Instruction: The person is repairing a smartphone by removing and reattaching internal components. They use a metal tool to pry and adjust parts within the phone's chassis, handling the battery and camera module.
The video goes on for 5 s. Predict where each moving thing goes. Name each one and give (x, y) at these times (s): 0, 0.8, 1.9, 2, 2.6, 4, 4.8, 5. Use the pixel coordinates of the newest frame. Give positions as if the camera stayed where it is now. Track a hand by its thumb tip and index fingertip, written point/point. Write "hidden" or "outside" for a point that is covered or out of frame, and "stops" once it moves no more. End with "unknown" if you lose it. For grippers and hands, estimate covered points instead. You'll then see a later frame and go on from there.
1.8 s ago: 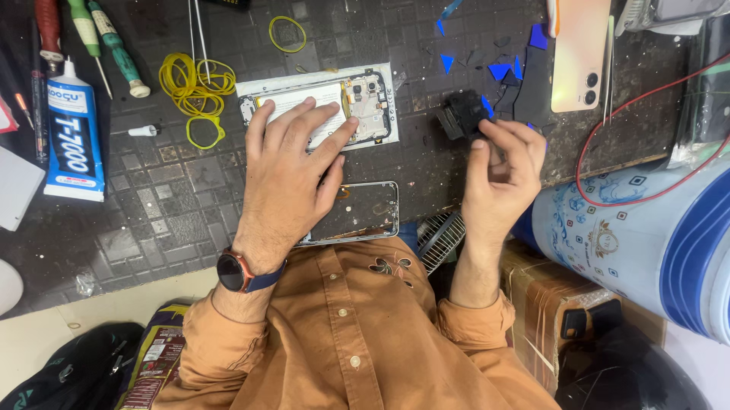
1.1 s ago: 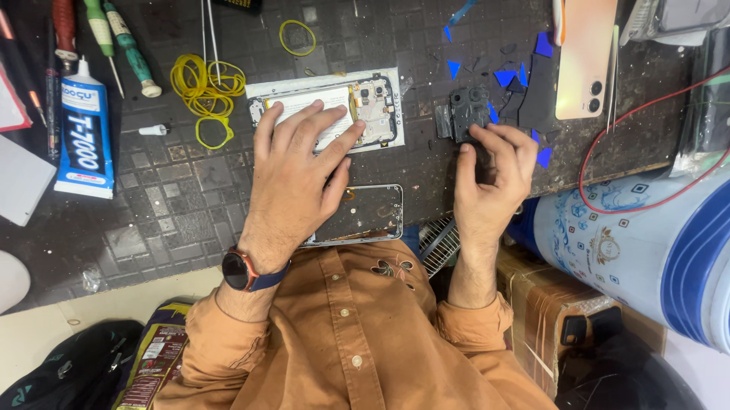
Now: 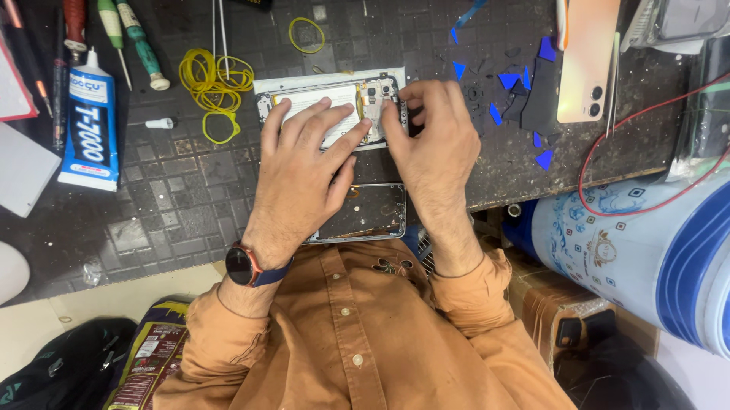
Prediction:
left hand: (351, 161)/(364, 124) (354, 161)/(365, 125) (376, 98)/(367, 89) (384, 97)/(375, 88) (388, 100)/(388, 75) (393, 114)/(382, 103) (388, 108)/(376, 103) (390, 118)/(382, 111)
right hand: (387, 104)/(406, 99) (444, 124)/(436, 128) (443, 139)/(449, 142) stops

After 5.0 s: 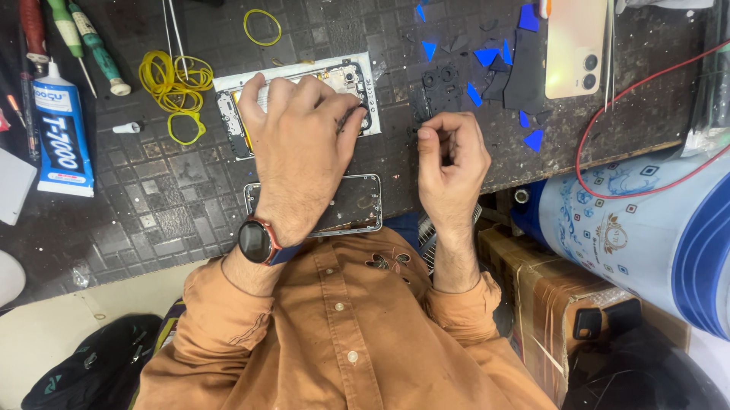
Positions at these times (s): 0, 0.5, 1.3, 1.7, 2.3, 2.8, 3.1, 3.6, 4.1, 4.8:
tiny camera module: hidden hidden hidden hidden hidden hidden hidden hidden (379, 158) (350, 177)
left hand: (360, 112)/(353, 105) (358, 116)/(351, 107) (356, 101)/(348, 96) (353, 109)/(357, 97) (347, 125)/(351, 108) (349, 126)/(359, 109) (348, 119)/(357, 108) (355, 139)/(359, 130) (366, 166)/(361, 165) (340, 184)/(334, 178)
right hand: (424, 126)/(430, 129) (423, 125)/(430, 128) (425, 128)/(431, 131) (426, 127)/(432, 130) (429, 128)/(434, 131) (429, 129)/(435, 132) (431, 129)/(437, 132) (433, 138)/(436, 141) (394, 148)/(390, 155) (359, 179)/(362, 161)

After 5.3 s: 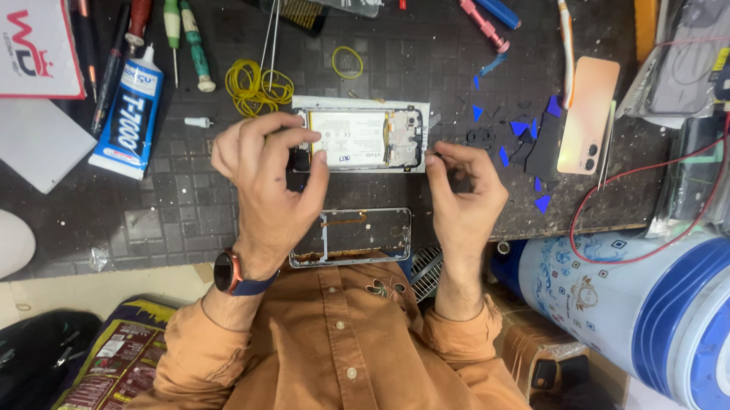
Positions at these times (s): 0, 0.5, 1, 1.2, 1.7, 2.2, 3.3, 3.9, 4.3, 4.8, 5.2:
tiny camera module: (431, 153) (400, 121) stops
right hand: (431, 157)/(441, 147) (394, 131)/(405, 124) (406, 130)/(407, 120) (404, 133)/(403, 122) (401, 136)/(406, 119) (404, 132)/(405, 125) stops

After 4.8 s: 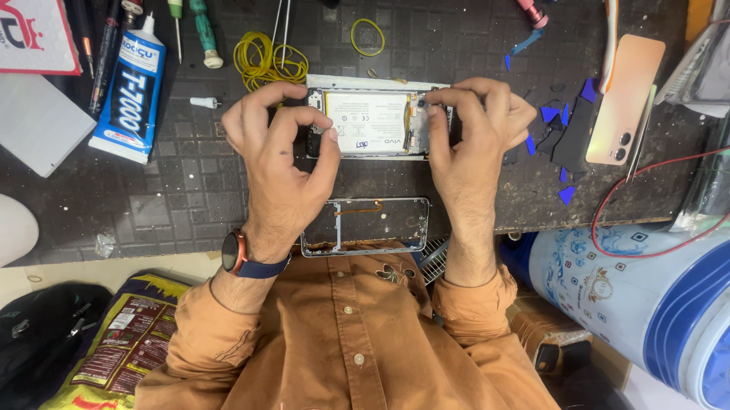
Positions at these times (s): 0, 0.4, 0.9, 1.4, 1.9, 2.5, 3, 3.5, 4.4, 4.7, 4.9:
right hand: (432, 111)/(431, 105) (427, 112)/(429, 105) (425, 111)/(426, 105) (426, 110)/(427, 105) (423, 112)/(425, 107) (423, 112)/(423, 104) (423, 111)/(425, 104) (421, 110)/(426, 104) (430, 107)/(427, 103) (429, 107)/(427, 102) (450, 115)/(452, 105)

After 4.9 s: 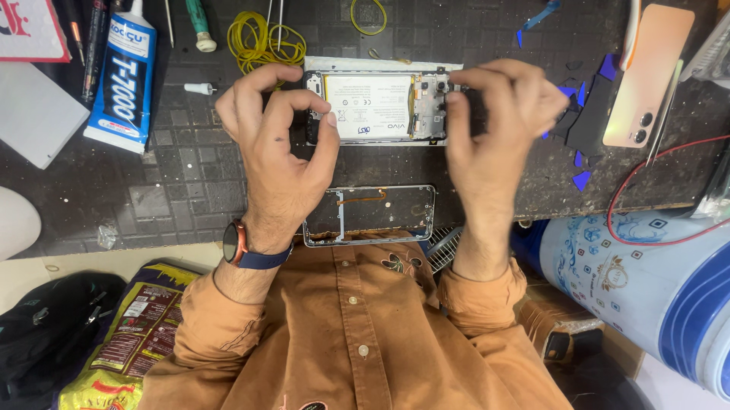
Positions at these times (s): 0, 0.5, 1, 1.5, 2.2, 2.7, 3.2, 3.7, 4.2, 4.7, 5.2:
black plastic motherboard cover: hidden (514, 122) (513, 130) (471, 132) (425, 112) stops
left hand: (329, 119)/(320, 116) (328, 121)/(319, 113) (324, 122)/(318, 113) (324, 121)/(318, 114) (326, 120)/(319, 113) (325, 121)/(319, 113) (328, 121)/(321, 118) (333, 120)/(323, 118) (406, 154)/(402, 89) (416, 155)/(415, 71) (418, 154)/(413, 75)
right hand: (457, 100)/(459, 89) (502, 169)/(534, 103) (505, 164)/(537, 103) (467, 171)/(500, 97) (425, 151)/(435, 81) (425, 151)/(437, 74) (425, 145)/(432, 81) (426, 143)/(433, 83) (424, 143)/(439, 81) (430, 136)/(456, 76) (530, 18)/outside

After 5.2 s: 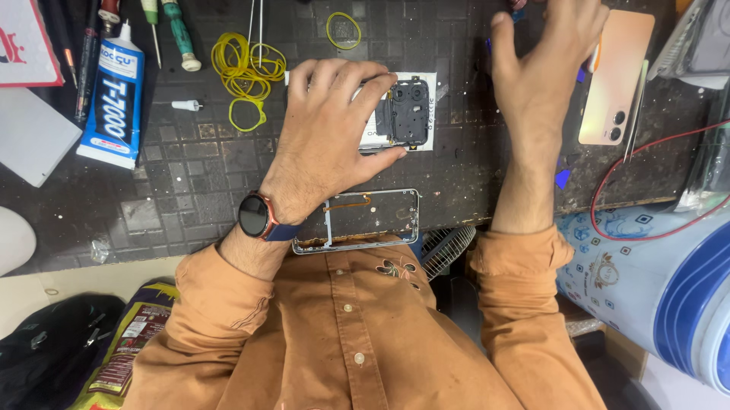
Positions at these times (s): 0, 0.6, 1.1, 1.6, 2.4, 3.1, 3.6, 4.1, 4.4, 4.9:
metal tweezers: (635, 115) (635, 115) (635, 115) (667, 117) (716, 121) (459, 87) (454, 89) (462, 89) (480, 80) (496, 94)
right hand: (498, 22)/(532, 2) (497, 25)/(504, 9) (498, 21)/(509, 10) (627, 61)/(652, 44) (691, 149)/(702, 134) (438, 92)/(453, 81) (434, 95)/(447, 85) (442, 92)/(455, 82) (458, 85)/(474, 76) (476, 95)/(491, 88)

